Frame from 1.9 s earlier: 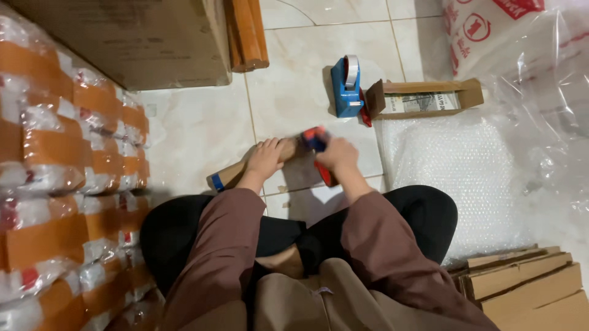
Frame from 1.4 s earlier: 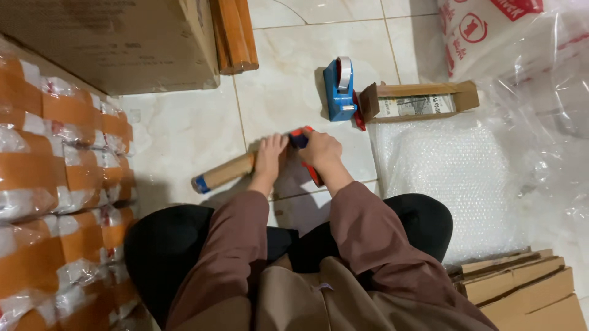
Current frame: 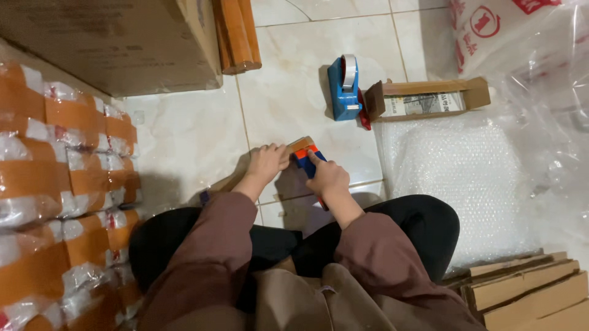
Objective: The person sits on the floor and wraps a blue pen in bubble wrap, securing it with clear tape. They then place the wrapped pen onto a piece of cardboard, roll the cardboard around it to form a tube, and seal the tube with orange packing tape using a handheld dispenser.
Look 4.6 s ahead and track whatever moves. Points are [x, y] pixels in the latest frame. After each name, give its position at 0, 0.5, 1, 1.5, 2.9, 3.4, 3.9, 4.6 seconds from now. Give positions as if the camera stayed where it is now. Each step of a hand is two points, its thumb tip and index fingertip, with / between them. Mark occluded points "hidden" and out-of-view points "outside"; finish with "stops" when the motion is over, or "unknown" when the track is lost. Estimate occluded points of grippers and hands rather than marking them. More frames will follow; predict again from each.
cardboard tube with orange tape: [258, 169] [245, 161] [252, 163] [245, 151] [280, 146] [289, 147] [286, 149] [290, 159]
blue and orange handheld tape dispenser: [314, 171] [298, 146] [307, 165] [302, 157] [286, 186] [263, 183] [274, 209] [272, 213]
left hand: [284, 161]/[281, 152] [271, 156]/[275, 141] [277, 160]/[275, 144] [276, 145]/[269, 131] [244, 177]/[239, 155] [246, 155]/[244, 151] [248, 178]/[245, 160] [255, 191]/[254, 174]
right hand: [309, 181]/[308, 153] [294, 149]/[294, 125] [300, 169]/[302, 145] [295, 165]/[297, 137] [277, 186]/[280, 157] [252, 178]/[253, 157] [271, 218]/[270, 190] [268, 219]/[264, 195]

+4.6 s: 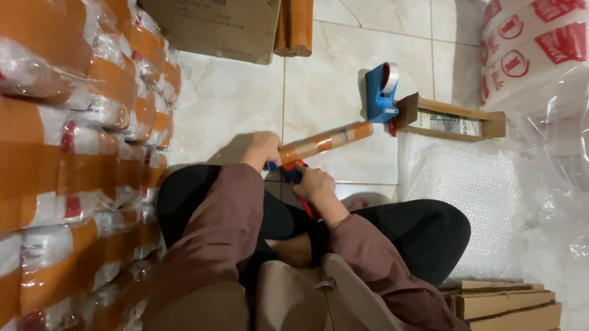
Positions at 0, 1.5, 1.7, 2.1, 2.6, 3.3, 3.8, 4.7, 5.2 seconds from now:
cardboard tube with orange tape: [319, 143] [311, 118] [314, 122] [316, 125] [316, 120] [313, 120] [303, 158] [311, 164] [309, 156]
blue and orange handheld tape dispenser: [300, 184] [281, 137] [287, 151] [293, 157] [284, 141] [289, 157] [326, 189] [308, 152] [330, 176]
left hand: [279, 165]/[281, 150] [268, 141]/[262, 129] [265, 135]/[263, 130] [262, 148]/[266, 135] [274, 139]/[269, 126] [270, 139]/[267, 124] [268, 131]/[281, 126] [278, 139]/[291, 131] [297, 166]/[313, 152]
right hand: [297, 187]/[295, 166] [274, 136]/[277, 113] [279, 152]/[283, 128] [287, 153]/[289, 133] [279, 133]/[282, 119] [279, 161]/[286, 139] [323, 192]/[321, 164] [307, 155]/[299, 134] [332, 183]/[323, 160]

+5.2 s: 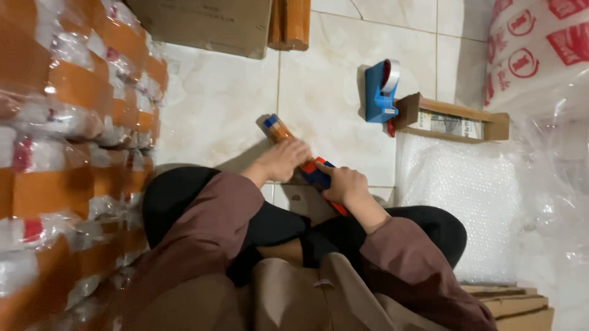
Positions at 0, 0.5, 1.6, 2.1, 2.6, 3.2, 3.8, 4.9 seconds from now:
cardboard tube with orange tape: [305, 158] [290, 140] [272, 122] [276, 125] [305, 167] [258, 115] [235, 105] [219, 88]
blue and orange handheld tape dispenser: [326, 183] [313, 165] [329, 183] [342, 181] [392, 207] [301, 151] [300, 163] [320, 177]
left hand: [292, 169]/[309, 154] [276, 144]/[292, 129] [293, 177]/[312, 156] [314, 165]/[328, 146] [354, 199]/[348, 180] [272, 136]/[281, 102] [235, 123]/[242, 90] [231, 80]/[230, 64]
right hand: [327, 190]/[319, 165] [312, 170]/[303, 144] [327, 198]/[319, 169] [344, 201]/[334, 169] [392, 234]/[367, 181] [297, 177]/[294, 130] [299, 183]/[291, 148] [320, 196]/[312, 164]

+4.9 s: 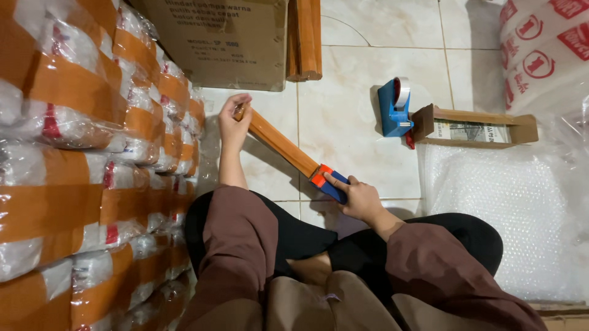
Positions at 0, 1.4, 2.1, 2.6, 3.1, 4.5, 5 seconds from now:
cardboard tube with orange tape: [240, 115] [275, 149] [332, 164] [260, 109] [194, 90] [314, 164] [325, 157]
blue and orange handheld tape dispenser: [335, 187] [343, 190] [390, 191] [295, 133] [303, 160] [380, 186] [378, 194]
left hand: [250, 108]/[248, 95] [312, 198]/[332, 169] [340, 195]/[348, 159] [268, 125]/[275, 86] [207, 70]/[198, 64] [362, 204]/[364, 172] [330, 177]/[336, 149]
right hand: [337, 204]/[326, 175] [350, 206]/[336, 178] [399, 221]/[375, 167] [295, 159]/[288, 117] [308, 178]/[293, 149] [392, 217]/[372, 170] [376, 224]/[370, 172]

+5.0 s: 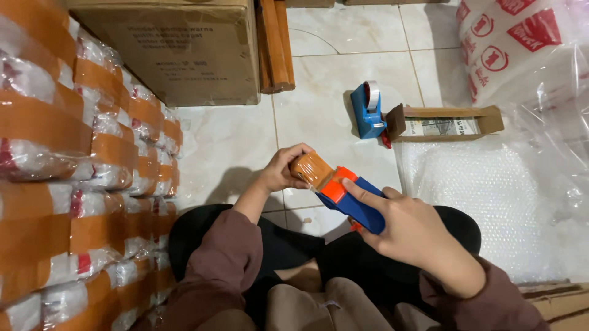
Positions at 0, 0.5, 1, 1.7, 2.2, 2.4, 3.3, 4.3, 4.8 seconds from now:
cardboard tube with orange tape: [304, 169] [297, 165] [290, 174] [328, 199] [336, 195] [338, 192] [298, 187] [243, 182] [258, 145]
blue and orange handheld tape dispenser: [356, 200] [362, 208] [369, 175] stops
left hand: [310, 188]/[314, 160] [307, 186]/[307, 153] [283, 146]/[292, 158] [328, 213]/[320, 165] [331, 215]/[328, 191] [336, 214]/[306, 198] [311, 175]/[308, 172] [281, 171]/[273, 168] [306, 166]/[277, 158]
right hand: [355, 230]/[345, 180] [353, 223]/[330, 195] [368, 158]/[374, 141] [331, 176]/[312, 155] [341, 171]/[324, 159] [346, 170]/[327, 159] [305, 177]/[302, 167] [340, 170]/[321, 162] [312, 169]/[304, 162]

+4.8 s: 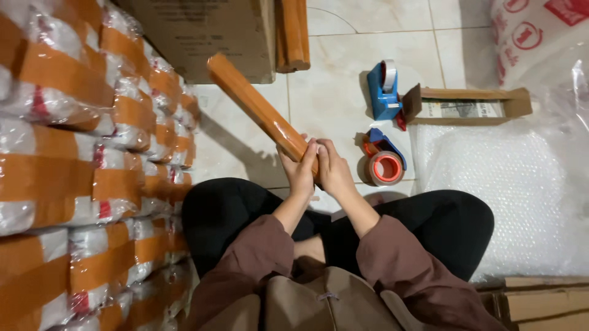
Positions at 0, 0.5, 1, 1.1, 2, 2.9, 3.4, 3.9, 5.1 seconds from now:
cardboard tube with orange tape: [267, 118] [264, 135] [276, 127] [283, 143] [335, 83] [294, 14] [301, 14] stops
left hand: [314, 140]/[286, 132] [298, 139]/[288, 140] [326, 154]/[296, 128] [282, 142]/[253, 117] [288, 122]/[289, 117] [301, 122]/[300, 119] [302, 133]/[297, 128] [323, 148]/[326, 137] [385, 197]/[389, 194]
right hand: [320, 145]/[313, 139] [335, 150]/[316, 140] [337, 140]/[335, 147] [353, 136]/[346, 142] [329, 119]/[333, 122] [286, 57]/[299, 30] [330, 86]/[328, 70] [500, 223]/[491, 215] [506, 240]/[510, 238]

